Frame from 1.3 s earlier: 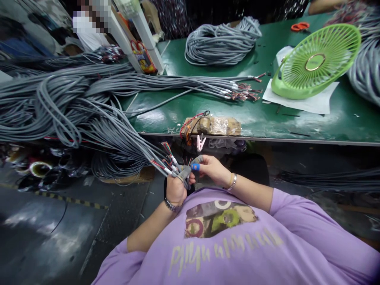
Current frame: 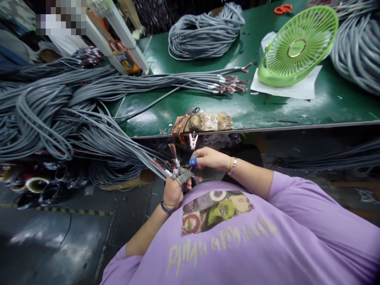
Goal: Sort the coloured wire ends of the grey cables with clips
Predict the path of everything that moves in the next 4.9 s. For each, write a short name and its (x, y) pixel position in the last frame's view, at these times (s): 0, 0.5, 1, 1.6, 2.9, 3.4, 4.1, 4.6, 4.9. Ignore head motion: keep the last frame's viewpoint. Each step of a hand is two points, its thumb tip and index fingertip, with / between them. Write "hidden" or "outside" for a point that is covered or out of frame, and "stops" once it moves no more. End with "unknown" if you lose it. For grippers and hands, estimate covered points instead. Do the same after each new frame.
left hand: (190, 172)/(189, 177) (193, 175)/(192, 181) (193, 168)/(192, 172) (194, 157)/(192, 161) (194, 156)/(192, 160) (194, 159)/(192, 163) (192, 155)/(190, 159) stops
right hand: (189, 165)/(194, 164) (189, 167)/(195, 166) (197, 136)/(193, 149) (195, 130)/(188, 142) (195, 130)/(189, 141) (197, 131)/(190, 140) (196, 134)/(191, 146) (195, 131)/(189, 143) (195, 131)/(188, 140)

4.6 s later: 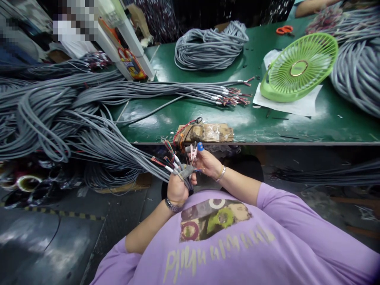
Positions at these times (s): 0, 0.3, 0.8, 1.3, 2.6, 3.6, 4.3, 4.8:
right hand: (196, 141)/(190, 152) (196, 141)/(189, 149) (199, 140)/(189, 150) (197, 141)/(191, 151) (198, 140)/(191, 150) (195, 143)/(191, 148) (195, 143)/(192, 149) (202, 147)/(192, 157)

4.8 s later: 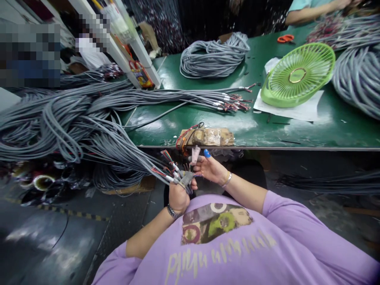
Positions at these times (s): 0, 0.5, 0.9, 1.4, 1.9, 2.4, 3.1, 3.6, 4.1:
left hand: (192, 172)/(191, 176) (198, 176)/(197, 182) (194, 175)/(193, 181) (196, 167)/(195, 171) (196, 168)/(195, 172) (199, 177)/(199, 182) (198, 175)/(201, 178) (196, 178)/(200, 180) (195, 175)/(197, 180)
right hand: (203, 150)/(193, 160) (197, 174)/(199, 173) (197, 162)/(199, 164) (197, 144)/(191, 153) (200, 144)/(192, 154) (194, 172)/(197, 173) (197, 171)/(200, 172) (198, 167)/(199, 170) (193, 171)/(196, 172)

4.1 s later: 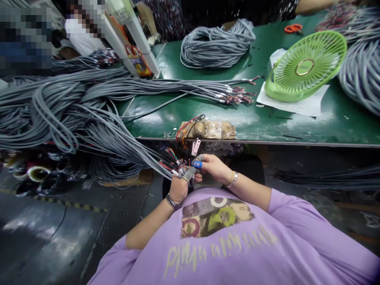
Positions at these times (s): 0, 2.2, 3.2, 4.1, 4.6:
left hand: (195, 168)/(197, 173) (198, 161)/(197, 165) stops
right hand: (193, 164)/(196, 165) (198, 137)/(188, 150) (199, 137)/(192, 147) stops

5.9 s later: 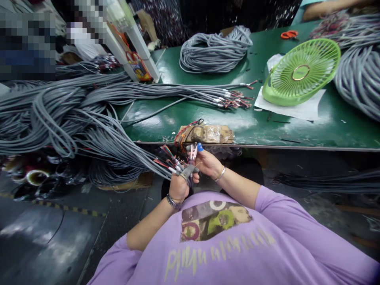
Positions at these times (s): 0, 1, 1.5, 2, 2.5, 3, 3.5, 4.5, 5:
right hand: (197, 141)/(186, 151) (198, 142)/(186, 151) (197, 162)/(196, 166) (197, 167)/(195, 167) (194, 169)/(196, 169) (199, 145)/(195, 156) (199, 140)/(191, 152) unknown

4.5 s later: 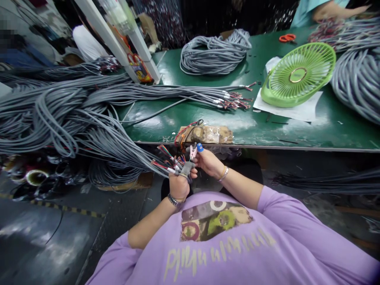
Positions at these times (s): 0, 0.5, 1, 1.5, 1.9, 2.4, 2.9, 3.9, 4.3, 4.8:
bunch of grey cables with coloured wire ends: (139, 157) (139, 158) (138, 158) (139, 158) (137, 160) (135, 161) (134, 167) (138, 159) (139, 161) (132, 163)
left hand: (191, 163)/(192, 165) (193, 165)/(193, 168) (193, 164)/(193, 167) (193, 165)/(194, 167) (189, 171)/(192, 173) (187, 173)/(191, 172) (197, 184)/(198, 183) (188, 179)/(189, 176) (192, 182)/(192, 188) (187, 180)/(189, 185)

